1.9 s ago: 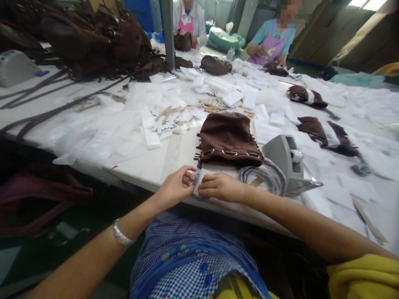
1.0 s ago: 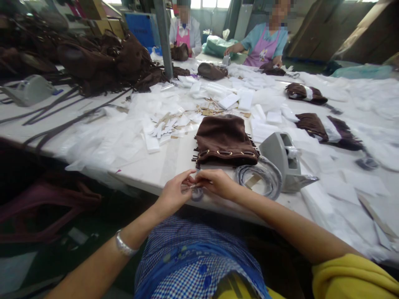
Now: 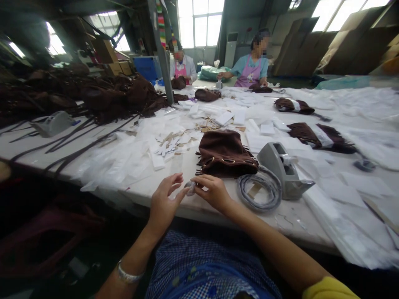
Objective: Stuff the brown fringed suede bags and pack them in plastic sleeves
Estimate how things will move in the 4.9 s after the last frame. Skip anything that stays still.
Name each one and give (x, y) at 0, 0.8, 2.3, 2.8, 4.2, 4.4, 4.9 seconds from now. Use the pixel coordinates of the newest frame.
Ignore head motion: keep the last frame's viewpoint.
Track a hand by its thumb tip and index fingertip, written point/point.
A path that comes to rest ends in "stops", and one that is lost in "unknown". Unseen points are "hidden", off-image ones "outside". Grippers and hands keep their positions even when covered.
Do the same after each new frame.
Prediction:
short plastic-wrapped strap: (190, 188) (196, 201) (188, 190) (193, 194) stops
small brown cardboard strip: hidden hidden (177, 131) (206, 199) (188, 189) stops
left hand: (186, 187)/(184, 176) (198, 203)/(198, 203) (188, 194)/(189, 195) (194, 197)/(191, 195) (196, 197)/(195, 192) (196, 197)/(194, 193) (196, 198)/(186, 200)
right hand: (194, 187)/(191, 182) (204, 204)/(195, 198) (181, 136)/(181, 135) (212, 203)/(211, 210) (198, 196)/(192, 194) (197, 196)/(191, 192) (196, 196)/(198, 190)

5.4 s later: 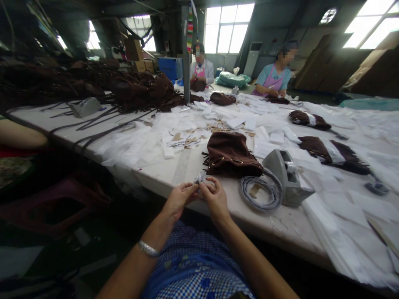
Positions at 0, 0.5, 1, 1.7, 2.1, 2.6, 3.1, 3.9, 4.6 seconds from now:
left hand: (200, 186)/(193, 186) (199, 186)/(190, 186) (205, 186)/(196, 184) (204, 186)/(199, 181) (203, 186)/(201, 183) (199, 187)/(195, 181) (196, 186)/(193, 181) (194, 184)/(193, 182) (191, 184)/(193, 181)
right hand: (201, 183)/(206, 180) (199, 183)/(203, 181) (205, 183)/(207, 183) (204, 183)/(207, 179) (205, 184)/(207, 180) (200, 185)/(201, 183) (202, 189)/(202, 184) (196, 183)/(194, 185) (195, 183)/(195, 186)

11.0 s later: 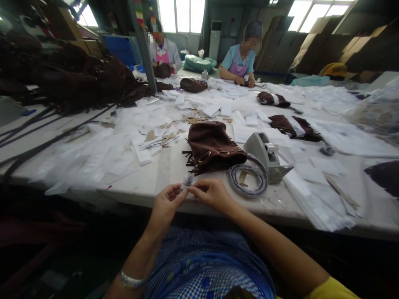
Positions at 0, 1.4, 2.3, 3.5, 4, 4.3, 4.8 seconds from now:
brown fringed suede bag: (213, 147) (213, 147) (213, 147) (204, 160) (202, 154) stops
short plastic-wrapped strap: (186, 183) (183, 187) (179, 185) (146, 146) (166, 158) stops
long plastic-wrapped strap: (247, 178) (247, 178) (247, 178) (247, 178) (241, 157) (246, 161) (245, 164)
left hand: (188, 190)/(186, 186) (188, 194)/(180, 185) (180, 188)/(173, 176) (179, 114)/(175, 120) (183, 178)/(185, 157) (188, 165)/(191, 150) (252, 179)/(257, 177)
right hand: (189, 188)/(190, 194) (190, 192)/(190, 190) (199, 185)/(196, 177) (223, 115)/(221, 116) (250, 172)/(248, 164) (249, 181)/(247, 174) (265, 181)/(268, 174)

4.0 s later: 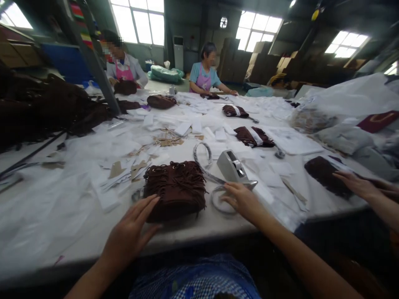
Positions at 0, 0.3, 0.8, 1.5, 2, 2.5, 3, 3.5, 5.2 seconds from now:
brown fringed suede bag: (175, 189) (175, 189) (175, 189) (180, 188) (154, 175) stops
long plastic-wrapped strap: (215, 179) (218, 183) (216, 183) (213, 189) (202, 189) (202, 191) (190, 213) (224, 204) (164, 195)
left hand: (158, 224)/(157, 200) (160, 214)/(162, 195) (228, 200)/(231, 197) (198, 200)/(203, 181) (196, 199)/(198, 189) (205, 190)/(203, 186) (215, 186)/(214, 179) (221, 210)/(224, 211) unknown
right hand: (224, 196)/(222, 187) (225, 206)/(222, 197) (239, 200)/(240, 191) (241, 212)/(239, 193) (224, 210)/(224, 197) (221, 209)/(217, 203) (187, 244)/(185, 245) unknown

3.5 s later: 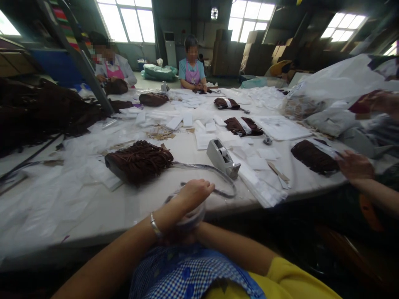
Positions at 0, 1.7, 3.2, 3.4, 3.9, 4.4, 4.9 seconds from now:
long plastic-wrapped strap: (215, 189) (159, 185) (142, 224) (130, 225) (128, 223) (126, 228) (116, 229)

